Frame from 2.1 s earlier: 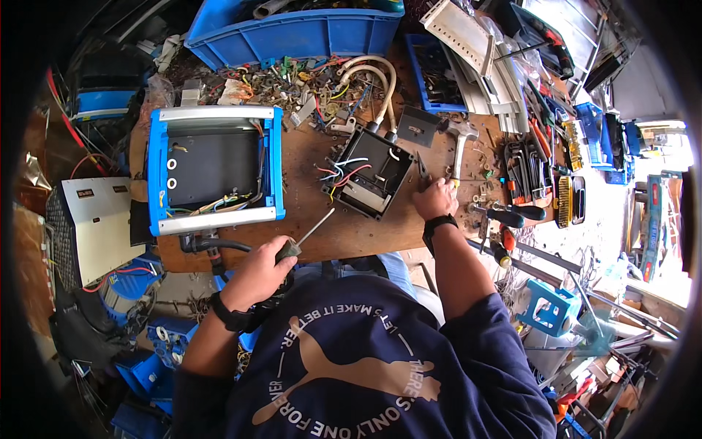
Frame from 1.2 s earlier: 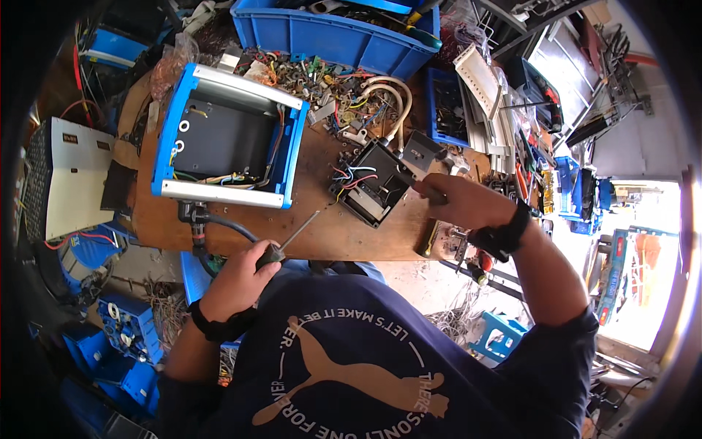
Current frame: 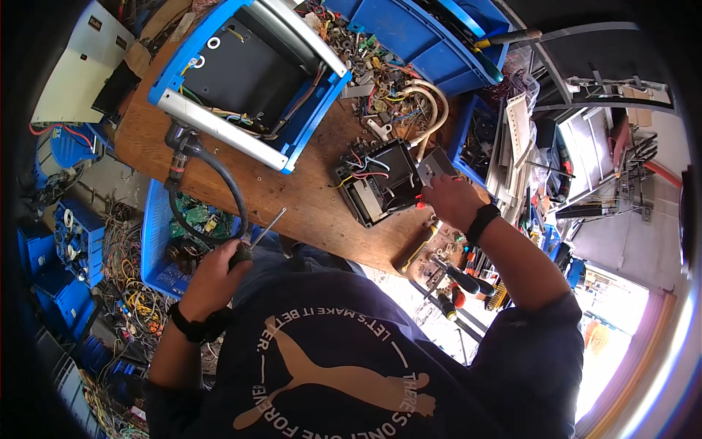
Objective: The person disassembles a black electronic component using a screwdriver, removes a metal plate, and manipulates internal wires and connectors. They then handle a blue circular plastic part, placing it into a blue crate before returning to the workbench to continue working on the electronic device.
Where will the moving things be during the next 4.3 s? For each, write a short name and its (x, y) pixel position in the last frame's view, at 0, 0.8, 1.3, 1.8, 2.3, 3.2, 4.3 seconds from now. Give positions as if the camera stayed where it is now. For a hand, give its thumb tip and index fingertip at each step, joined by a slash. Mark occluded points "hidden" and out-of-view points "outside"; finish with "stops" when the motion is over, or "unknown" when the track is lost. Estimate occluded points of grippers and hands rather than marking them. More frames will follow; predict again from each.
black electronic box with white cables: (382, 182) (377, 188) (376, 187) (375, 186) (375, 188) (374, 189) (369, 196)
screwdriver with dark green handle: (251, 245) (259, 238) (355, 176) (354, 184) (355, 184) (353, 183) (359, 182)
red-handled needle-nose pliers: (417, 202) (408, 210) (395, 215) (394, 209) (393, 215) (396, 208) (378, 201)
left hand: (248, 266)/(244, 247) (258, 259)/(252, 242) (356, 192)/(343, 179) (355, 199)/(346, 180) (355, 199)/(342, 190) (353, 198)/(338, 188) (356, 197)/(346, 189)
right hand: (439, 204)/(433, 196) (427, 207)/(422, 208) (412, 217)/(411, 212) (410, 205)/(405, 203) (408, 215)/(408, 214) (414, 207)/(412, 201) (389, 190)/(392, 184)

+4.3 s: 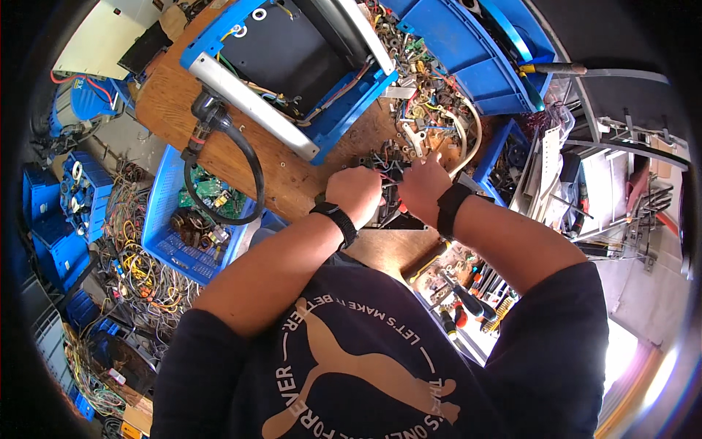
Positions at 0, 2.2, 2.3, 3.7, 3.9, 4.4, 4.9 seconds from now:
black electronic box with white cables: (393, 202) (382, 189) (382, 189) (394, 191) stops
screwdriver with dark green handle: (385, 185) (368, 184) (368, 184) (352, 173) (343, 179) (339, 181) (339, 186)
red-handled needle-nose pliers: (400, 209) (393, 212) (393, 212) (397, 278) (397, 271) (420, 240) (437, 232)
left hand: (380, 200)/(370, 190) (372, 202)/(355, 184) (371, 201)/(352, 183) (342, 195)/(340, 185) (330, 200)/(326, 188) (320, 199)/(318, 187) (321, 200)/(319, 187)
right hand: (414, 199)/(418, 194) (412, 203)/(413, 201) (412, 207)/(413, 201) (384, 286)/(384, 289) (382, 279)/(381, 281) (404, 250)/(419, 245) (419, 241)/(440, 236)

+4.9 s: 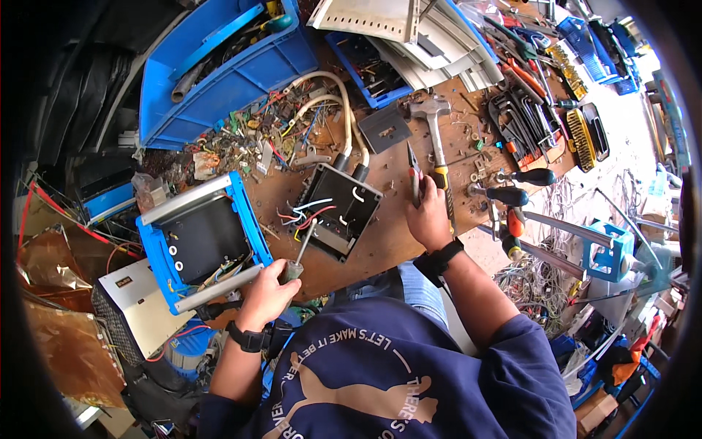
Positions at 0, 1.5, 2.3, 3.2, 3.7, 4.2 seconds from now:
screwdriver with dark green handle: (296, 263) (423, 171) stops
left hand: (299, 282)/(295, 273) (304, 262)/(305, 251) (307, 258)/(307, 252) (310, 257)/(311, 253) (308, 258)/(308, 256) (310, 263)/(310, 260)
right hand: (414, 201)/(424, 175) (419, 199)/(432, 183) (399, 202)/(401, 201) (370, 205)/(376, 199) (363, 195)/(372, 198) (317, 211)/(318, 200)

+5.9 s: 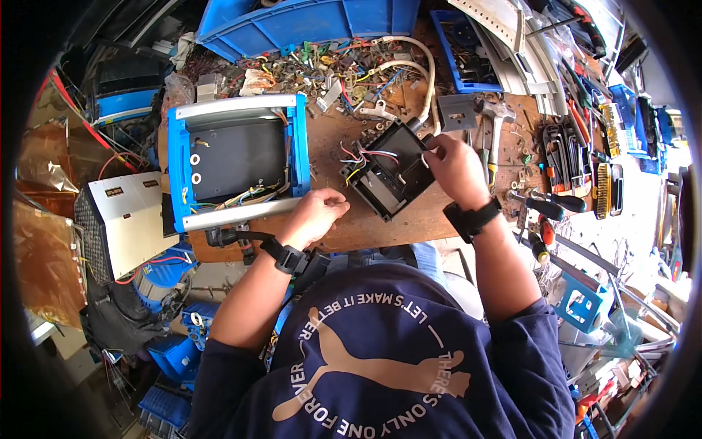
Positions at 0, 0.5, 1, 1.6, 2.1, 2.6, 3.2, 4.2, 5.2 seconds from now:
black electronic box with white cables: (394, 169) (393, 169) (389, 171) (393, 170) (382, 170) (391, 170) (391, 170) (408, 173) (400, 182)
left hand: (348, 206)/(344, 204) (351, 198)/(337, 185) (349, 186)/(334, 193) (339, 157)/(335, 156) (343, 154)/(327, 152) (355, 170)/(347, 167) (355, 177)/(354, 182) (406, 182)/(379, 159) (373, 142)/(360, 135)
right hand: (429, 155)/(432, 150) (452, 179)/(455, 177) (443, 193)/(445, 187) (445, 200)/(446, 196) (441, 162)/(430, 165) (435, 159)/(427, 161) (425, 164)/(420, 158) (417, 216)/(440, 159) (396, 229)/(413, 185)

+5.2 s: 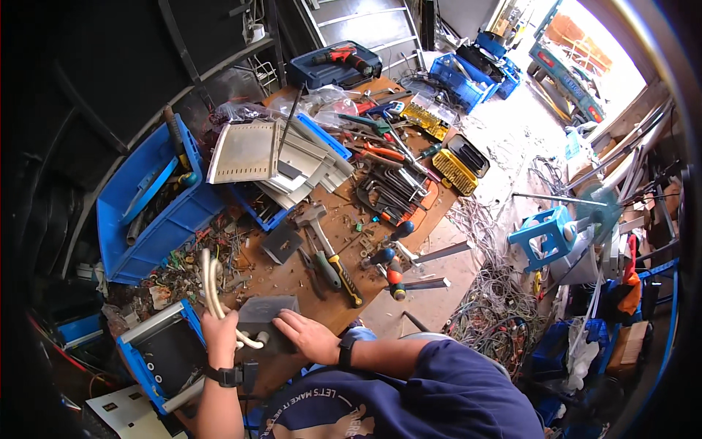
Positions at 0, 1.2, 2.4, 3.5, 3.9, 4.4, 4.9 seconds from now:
black electronic box with white cables: (269, 322) (273, 328) (274, 333) (246, 315) (252, 315) (235, 312) (250, 314)
left hand: (234, 310)/(226, 309) (243, 343)/(256, 342) (255, 355)/(265, 351) (238, 355)/(242, 342) (232, 343)/(242, 337) (228, 352)/(226, 335) (234, 341)/(242, 335)
right hand: (294, 351)/(276, 319) (295, 327)/(294, 337) (286, 333)/(288, 341) (260, 326)/(262, 309) (262, 322)/(268, 323) (258, 322)/(260, 301) (259, 315)/(264, 319)

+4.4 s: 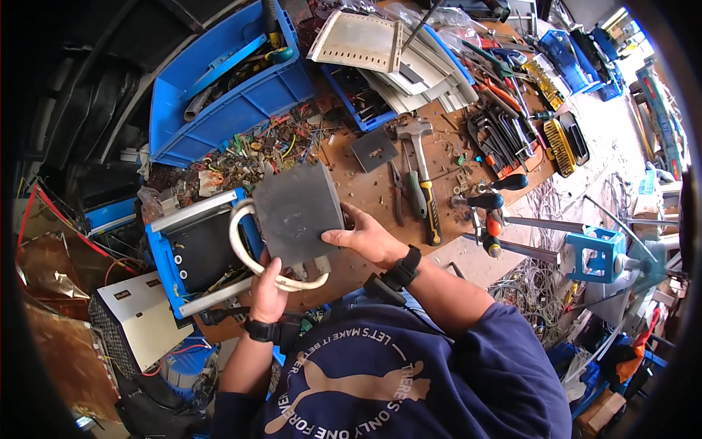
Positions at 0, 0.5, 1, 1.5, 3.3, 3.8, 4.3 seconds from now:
black electronic box with white cables: (299, 215) (313, 220) (305, 218) (314, 220) (304, 171) stops
left hand: (277, 260)/(279, 239) (285, 246)/(295, 241) (280, 256)/(287, 241) (281, 237)/(296, 238) (302, 214)/(294, 206) (315, 274)/(309, 274) (337, 296)/(337, 297)
right hand: (327, 233)/(332, 208) (326, 224)/(327, 230) (325, 232)/(338, 213) (328, 218)/(329, 231) (327, 155)/(307, 123) (327, 158)/(310, 122) (326, 162)/(310, 125)

